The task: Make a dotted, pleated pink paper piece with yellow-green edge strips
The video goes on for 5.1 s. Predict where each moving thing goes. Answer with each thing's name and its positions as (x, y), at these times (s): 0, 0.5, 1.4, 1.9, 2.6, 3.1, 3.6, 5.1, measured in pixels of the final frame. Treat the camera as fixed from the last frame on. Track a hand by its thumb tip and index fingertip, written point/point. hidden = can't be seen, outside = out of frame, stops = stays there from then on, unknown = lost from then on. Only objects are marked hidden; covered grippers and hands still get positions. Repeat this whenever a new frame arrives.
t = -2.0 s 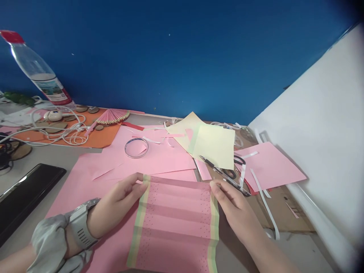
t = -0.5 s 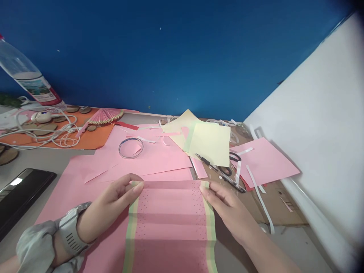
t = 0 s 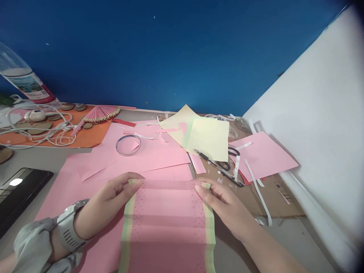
dotted pink paper with yellow-green edges: (168, 230) (170, 197) (170, 201) (166, 235) (166, 218) (167, 192) (175, 207) (167, 193)
left hand: (141, 182)/(144, 185) (141, 185)/(146, 176) (143, 186)/(142, 193) (144, 189)/(145, 193) (133, 177)/(138, 168) (143, 181)/(145, 173) (132, 184)/(138, 188) (142, 182)/(140, 165)
right hand: (195, 186)/(192, 192) (196, 184)/(193, 194) (203, 179)/(202, 192) (191, 189)/(196, 200) (194, 189)/(204, 204) (196, 184)/(204, 158) (204, 188)/(201, 190) (197, 182)/(194, 169)

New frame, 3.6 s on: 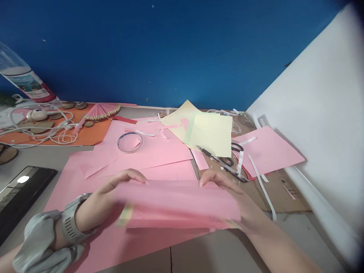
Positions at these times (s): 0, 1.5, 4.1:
dotted pink paper with yellow-green edges: (177, 203) (169, 190) (170, 180)
left hand: (134, 181)/(141, 185) (144, 179)/(142, 162) (133, 177)/(143, 159)
right hand: (206, 184)/(204, 186) (199, 179)/(196, 165) (197, 200)/(206, 155)

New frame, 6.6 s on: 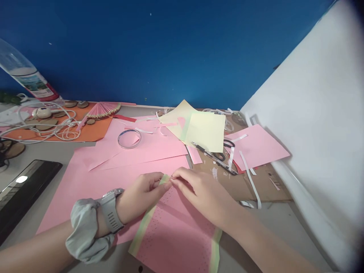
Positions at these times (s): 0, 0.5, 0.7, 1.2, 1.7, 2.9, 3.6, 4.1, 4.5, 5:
dotted pink paper with yellow-green edges: (179, 230) (187, 222) (183, 219) (180, 219) (173, 225) (167, 224) (169, 226) (173, 226) (174, 227) (179, 224)
left hand: (171, 180)/(158, 191) (167, 176)/(163, 189) (165, 174)/(164, 187) (165, 172)/(157, 187) (169, 178)/(166, 189) (168, 177)/(165, 189) (168, 178)/(156, 189) (165, 177)/(151, 189) stops
right hand: (177, 178)/(176, 186) (175, 178)/(167, 176) (177, 179)/(167, 172) (179, 174)/(177, 184) (177, 183)/(192, 196) (170, 184)/(185, 193) (171, 182)/(185, 194) (172, 182)/(189, 195) (173, 190)/(187, 198) (175, 186)/(190, 197)

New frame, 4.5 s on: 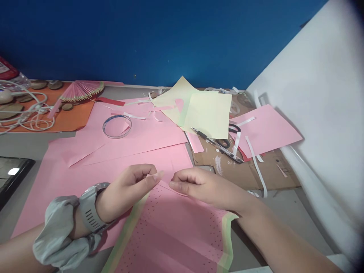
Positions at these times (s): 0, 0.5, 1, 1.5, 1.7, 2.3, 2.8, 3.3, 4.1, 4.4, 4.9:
dotted pink paper with yellow-green edges: (173, 231) (179, 229) (173, 230) (169, 232) (167, 236) (166, 239) (165, 242) (165, 243) (163, 242) (163, 240) (166, 237)
left hand: (161, 172)/(143, 186) (161, 170)/(146, 186) (159, 167)/(146, 183) (163, 172)/(156, 183) (168, 180)/(156, 191) (170, 191)/(148, 194) (169, 195)/(149, 197) (167, 196)/(147, 196) (166, 184)/(161, 198) (164, 174)/(146, 188) (164, 176)/(149, 189)
right hand: (170, 186)/(188, 194) (172, 183)/(191, 194) (171, 185)/(192, 193) (174, 184)/(193, 191) (171, 184)/(187, 193) (166, 174)/(181, 187) (165, 178)/(177, 192) (166, 180)/(177, 191) (166, 182)/(181, 190) stops

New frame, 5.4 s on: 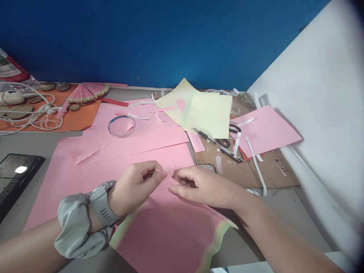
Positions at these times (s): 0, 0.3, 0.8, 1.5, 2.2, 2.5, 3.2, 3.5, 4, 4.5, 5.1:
dotted pink paper with yellow-green edges: (171, 229) (173, 227) (177, 220) (175, 228) (173, 231) (168, 235) (176, 231) (178, 222) (178, 225) (176, 224) (171, 228)
left hand: (168, 171)/(158, 184) (165, 166)/(156, 181) (164, 167)/(156, 179) (166, 176)/(160, 186) (169, 178)/(162, 186) (167, 181)/(157, 192) (164, 186)/(145, 193) (168, 185)/(147, 188) (170, 189)/(150, 194) (169, 188)/(154, 194) (169, 179)/(159, 190)
right hand: (171, 184)/(188, 189) (174, 179)/(191, 185) (183, 169)/(196, 180) (178, 177)/(184, 185) (180, 177)/(197, 184) (174, 180)/(189, 189) (183, 178)/(192, 184) (182, 167)/(191, 178) (178, 173)/(190, 180) (176, 169)/(187, 180) (174, 172)/(181, 185)

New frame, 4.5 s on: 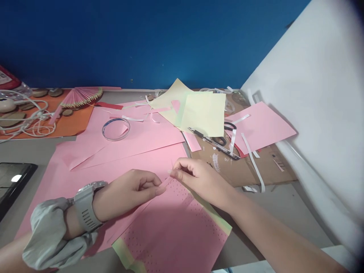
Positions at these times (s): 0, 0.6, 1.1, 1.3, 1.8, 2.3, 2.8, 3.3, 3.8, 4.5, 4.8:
dotted pink paper with yellow-green edges: (172, 227) (167, 230) (169, 235) (168, 234) (169, 231) (170, 232) (173, 233) (176, 235) (182, 238) (177, 235) (171, 230)
left hand: (165, 189)/(150, 197) (164, 180)/(155, 192) (160, 172)/(155, 190) (159, 171)/(156, 192) (161, 174)/(159, 188) (162, 177)/(161, 190) (163, 181)/(160, 192) (164, 185)/(156, 196) (166, 193)/(154, 203) (165, 190)/(156, 199) (167, 187)/(148, 196)
right hand: (171, 170)/(182, 180) (169, 173)/(176, 186) (169, 180)/(180, 191) (170, 178)/(180, 190) (171, 179)/(183, 190) (170, 181)/(182, 193) (169, 183)/(183, 195) (170, 188)/(185, 198) (170, 194)/(178, 200) (168, 180)/(180, 191) (171, 173)/(182, 185)

